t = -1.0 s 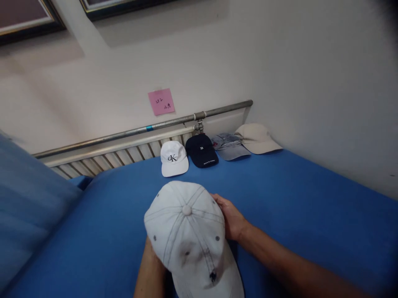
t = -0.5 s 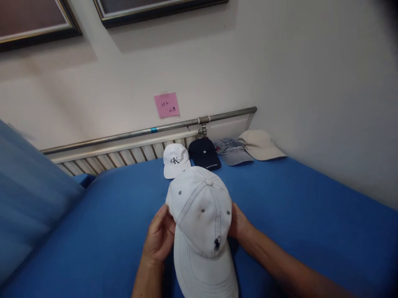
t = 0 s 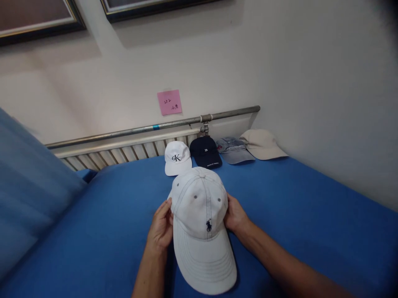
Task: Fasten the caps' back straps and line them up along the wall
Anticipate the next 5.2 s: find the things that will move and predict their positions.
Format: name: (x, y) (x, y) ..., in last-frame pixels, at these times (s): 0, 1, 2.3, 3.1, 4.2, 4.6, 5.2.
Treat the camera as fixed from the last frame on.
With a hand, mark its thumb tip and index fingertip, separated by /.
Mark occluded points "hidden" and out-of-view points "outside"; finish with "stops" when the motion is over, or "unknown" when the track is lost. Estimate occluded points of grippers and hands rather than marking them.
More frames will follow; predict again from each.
pale cap with polo logo: (201, 227) (209, 207) (143, 158) (151, 163) stops
left hand: (173, 199)/(174, 197) (192, 224)/(190, 212) (135, 171)/(133, 166) (142, 173)/(142, 168) unknown
right hand: (215, 192)/(215, 192) (226, 185)/(226, 183) (177, 209)/(174, 209) (176, 211)/(174, 212) stops

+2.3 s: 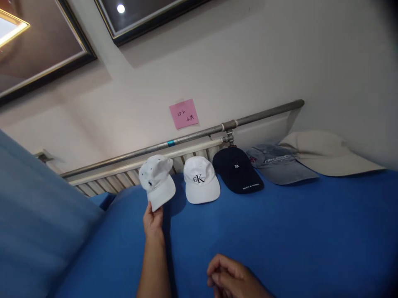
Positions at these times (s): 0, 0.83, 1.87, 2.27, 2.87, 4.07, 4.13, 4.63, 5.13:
pale cap with polo logo: (157, 181) (167, 187) stops
left hand: (149, 199)/(147, 192) (158, 201)/(157, 194) unknown
right hand: (212, 278)/(208, 277) (212, 281)/(208, 282) (211, 285)/(208, 286) (211, 285)/(208, 287) (212, 288)/(208, 287) outside outside outside (340, 256)/(335, 259)

